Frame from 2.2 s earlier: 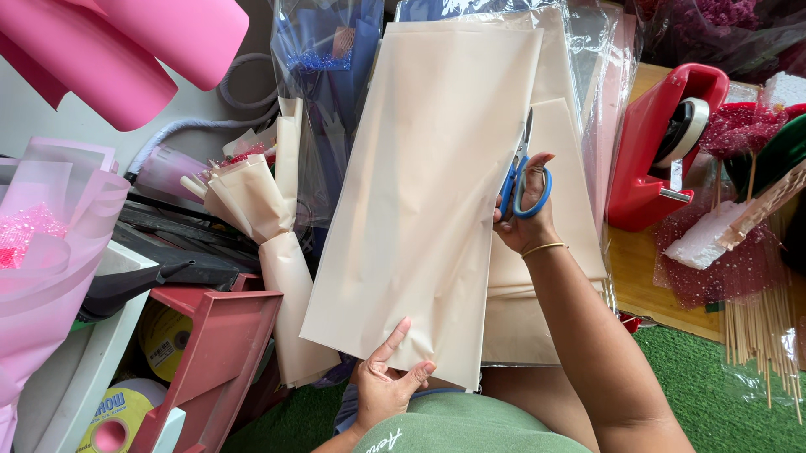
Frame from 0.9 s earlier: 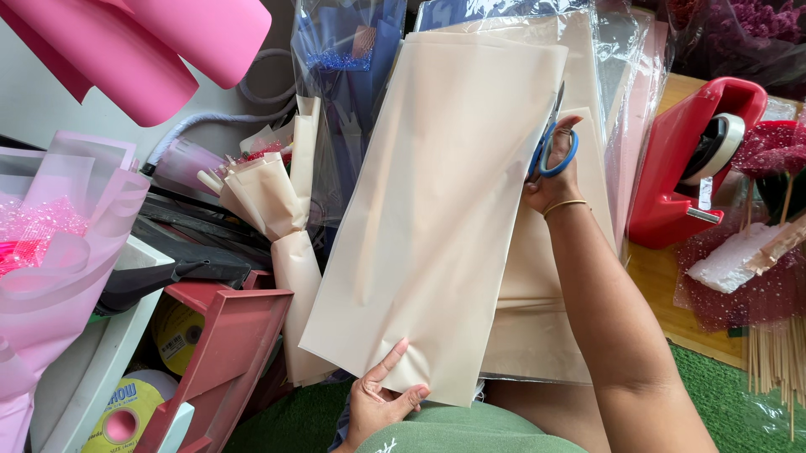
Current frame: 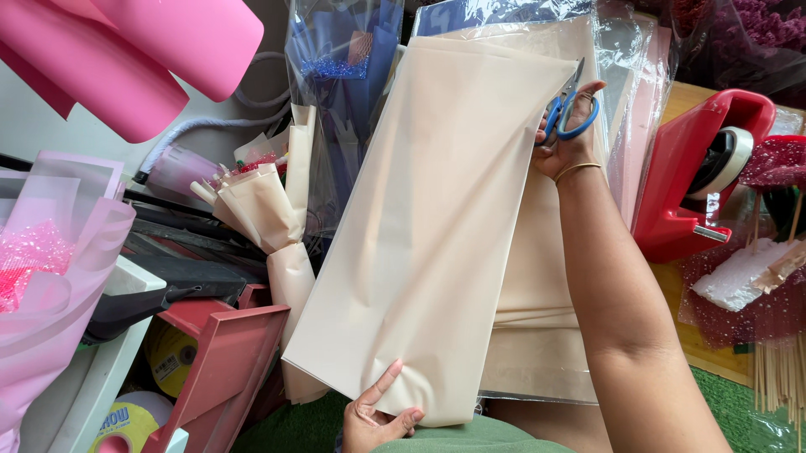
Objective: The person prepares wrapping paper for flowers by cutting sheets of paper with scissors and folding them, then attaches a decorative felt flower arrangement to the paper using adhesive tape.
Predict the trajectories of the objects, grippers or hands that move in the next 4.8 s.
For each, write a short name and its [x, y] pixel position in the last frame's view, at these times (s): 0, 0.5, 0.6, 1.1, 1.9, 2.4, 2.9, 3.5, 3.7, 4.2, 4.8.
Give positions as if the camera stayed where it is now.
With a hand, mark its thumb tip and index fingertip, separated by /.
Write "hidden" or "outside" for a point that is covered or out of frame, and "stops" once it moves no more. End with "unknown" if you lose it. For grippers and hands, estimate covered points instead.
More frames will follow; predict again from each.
blue-handled scissors: [567, 104] [638, 100] [652, 142] [610, 277] [619, 275] stops
cream wrapping paper sheet: [435, 226] [440, 222] [443, 216] [462, 218] [456, 236] [540, 273] [555, 291] [471, 331] [462, 275] [404, 301] [396, 330]
long cream wrapping paper sheet: hidden hidden hidden [403, 423] outside outside stops
left hand: [420, 413]/[399, 364] [435, 397]/[414, 350] [443, 385]/[423, 339] [461, 367]/[455, 335] [460, 382]/[454, 347] [443, 386]/[437, 352] [434, 443]/[437, 389] [439, 398]/[407, 353] [407, 358]/[375, 331] [327, 378]/[324, 347] [330, 398]/[359, 362]
right hand: [609, 81]/[550, 116] [676, 88]/[605, 120] [660, 143]/[605, 168] [592, 293]/[636, 309] [503, 371]/[535, 342] [701, 425]/[717, 421] [665, 444]/[683, 432] outside outside/[492, 422] [444, 400]/[440, 375] [472, 355]/[490, 350]

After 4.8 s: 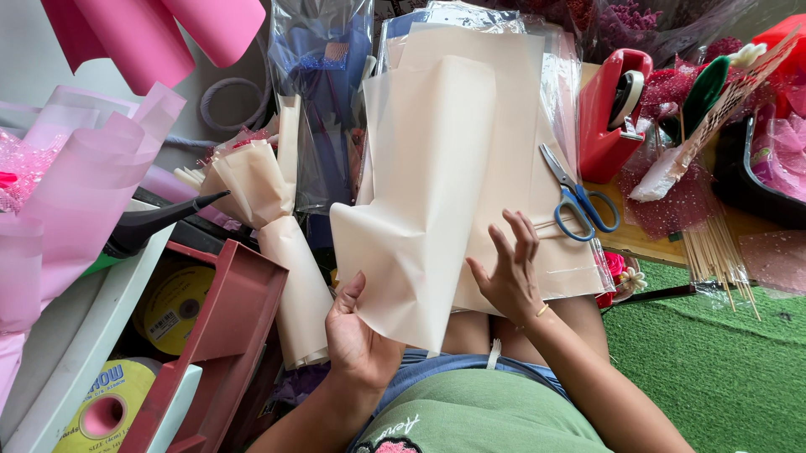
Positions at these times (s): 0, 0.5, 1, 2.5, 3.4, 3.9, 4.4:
cream wrapping paper sheet: [413, 208] [425, 223] [452, 207] [458, 210] [461, 191] [454, 189] [453, 193]
left hand: [360, 275]/[380, 250] [347, 272]/[367, 243] [323, 259]/[296, 222] [371, 255]/[367, 255] [397, 249]/[390, 242] [387, 253]/[381, 253] [386, 255]/[361, 242]
right hand: [471, 258]/[490, 227] [491, 228]/[482, 224] [533, 252]/[530, 243] [536, 276]/[535, 259] [538, 242]/[549, 233] [550, 257]/[548, 264] [544, 266]/[543, 275]

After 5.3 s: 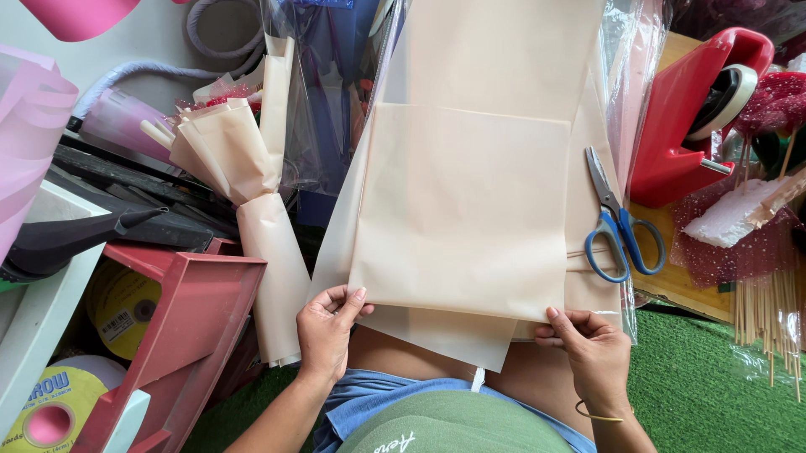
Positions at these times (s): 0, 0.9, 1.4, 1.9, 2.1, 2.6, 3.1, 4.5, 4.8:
cream wrapping paper sheet: [462, 211] [459, 216] [450, 224] [432, 239] [418, 248] [439, 236] [471, 246] outside [522, 236]
left hand: [362, 292]/[358, 291] [363, 295]/[358, 291] [352, 301]/[348, 299] [342, 310]/[338, 311] [345, 316]/[341, 314] [345, 319]/[340, 319] [394, 339]/[392, 344] outside/[454, 427] [287, 371]/[270, 305]
right hand: [551, 312]/[551, 317] [549, 311]/[554, 316] [538, 325]/[558, 322] [513, 344]/[532, 347] [501, 349]/[519, 361] [560, 306]/[568, 318] [622, 304]/[637, 312] outside outside/[782, 47]

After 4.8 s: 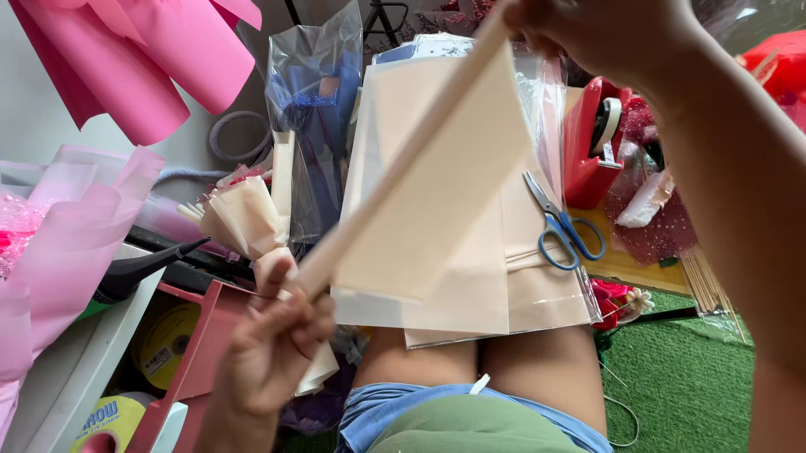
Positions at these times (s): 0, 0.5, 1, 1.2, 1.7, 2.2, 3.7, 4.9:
blue-handled scissors: [554, 221] [554, 221] [554, 221] [554, 216] [571, 225] [484, 283] [488, 261] [473, 246]
cream wrapping paper sheet: [435, 182] [373, 162] [400, 182] [390, 180] [390, 173] [392, 170] [399, 192] [393, 202]
left hand: [297, 305]/[284, 261] [399, 276]/[392, 261] [435, 263]/[427, 255] [437, 245]/[426, 237] [443, 228]/[433, 215] [448, 213]/[443, 202] [471, 247]/[451, 229] [429, 258]/[419, 244]
right hand: [513, 12]/[539, 59] [491, 113]/[505, 109] [515, 157]/[534, 147] [556, 234]/[575, 222] [572, 247]/[573, 241] [516, 291]/[466, 321] [517, 261]/[469, 293] [497, 242]/[456, 278]

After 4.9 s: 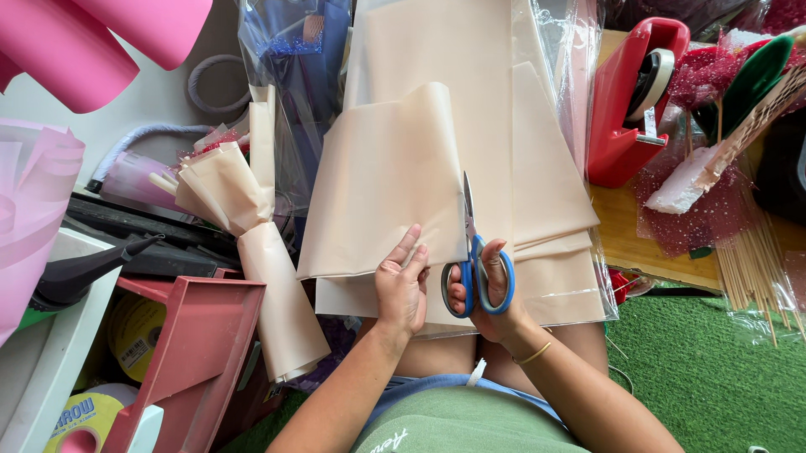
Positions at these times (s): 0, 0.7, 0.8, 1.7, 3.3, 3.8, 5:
blue-handled scissors: [474, 244] [472, 212] [475, 207] [584, 221] [595, 221] stops
cream wrapping paper sheet: [384, 182] [383, 203] [383, 207] [407, 235] [446, 175] [446, 175] [458, 180]
square cream wrapping paper sheet: hidden hidden hidden [453, 240] [466, 169] stops
left hand: [424, 249]/[413, 231] [428, 277]/[416, 254] [427, 284]/[418, 257] [423, 306]/[432, 281] [413, 252]/[406, 223] [439, 258]/[441, 239] [403, 214]/[408, 196]
right hand: [501, 241]/[452, 277] [500, 188]/[432, 208] [499, 198]/[437, 195] [565, 225]/[560, 251] unknown

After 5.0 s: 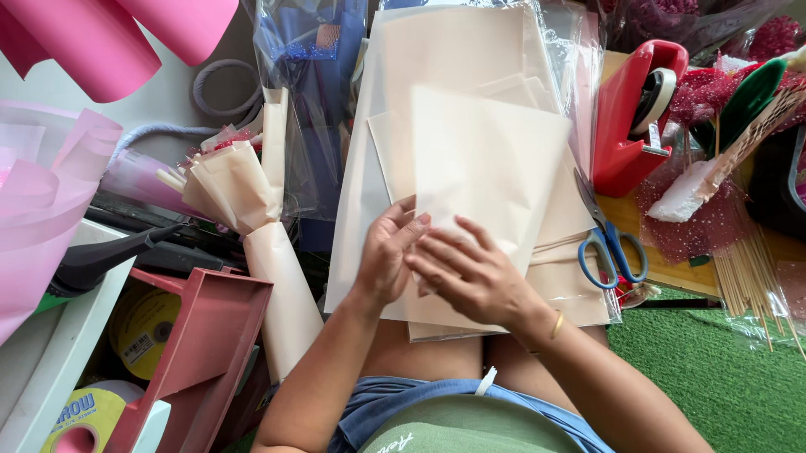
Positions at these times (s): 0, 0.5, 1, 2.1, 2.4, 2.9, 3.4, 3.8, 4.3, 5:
cream wrapping paper sheet: [479, 182] [406, 174] [454, 158] [457, 161] stops
strip of clear adhesive tape: hidden hidden hidden hidden hidden hidden [649, 131] [646, 145] [534, 141] [478, 131]
left hand: [421, 215]/[425, 199] [343, 191]/[339, 182] [403, 168]/[392, 156] [466, 171]/[471, 174] [468, 173]/[473, 167] [479, 181]/[477, 154] [480, 188]/[476, 140] [480, 190]/[470, 140] [477, 188]/[468, 149] [477, 186]/[473, 133]
right hand: [419, 282]/[405, 258] [465, 237]/[470, 210] [467, 245]/[467, 224] [493, 202]/[500, 181] [494, 203]/[500, 185] [492, 207]/[502, 192] [655, 129]/[652, 163] [652, 162]/[646, 172] [547, 162]/[538, 148] [483, 148]/[481, 130]

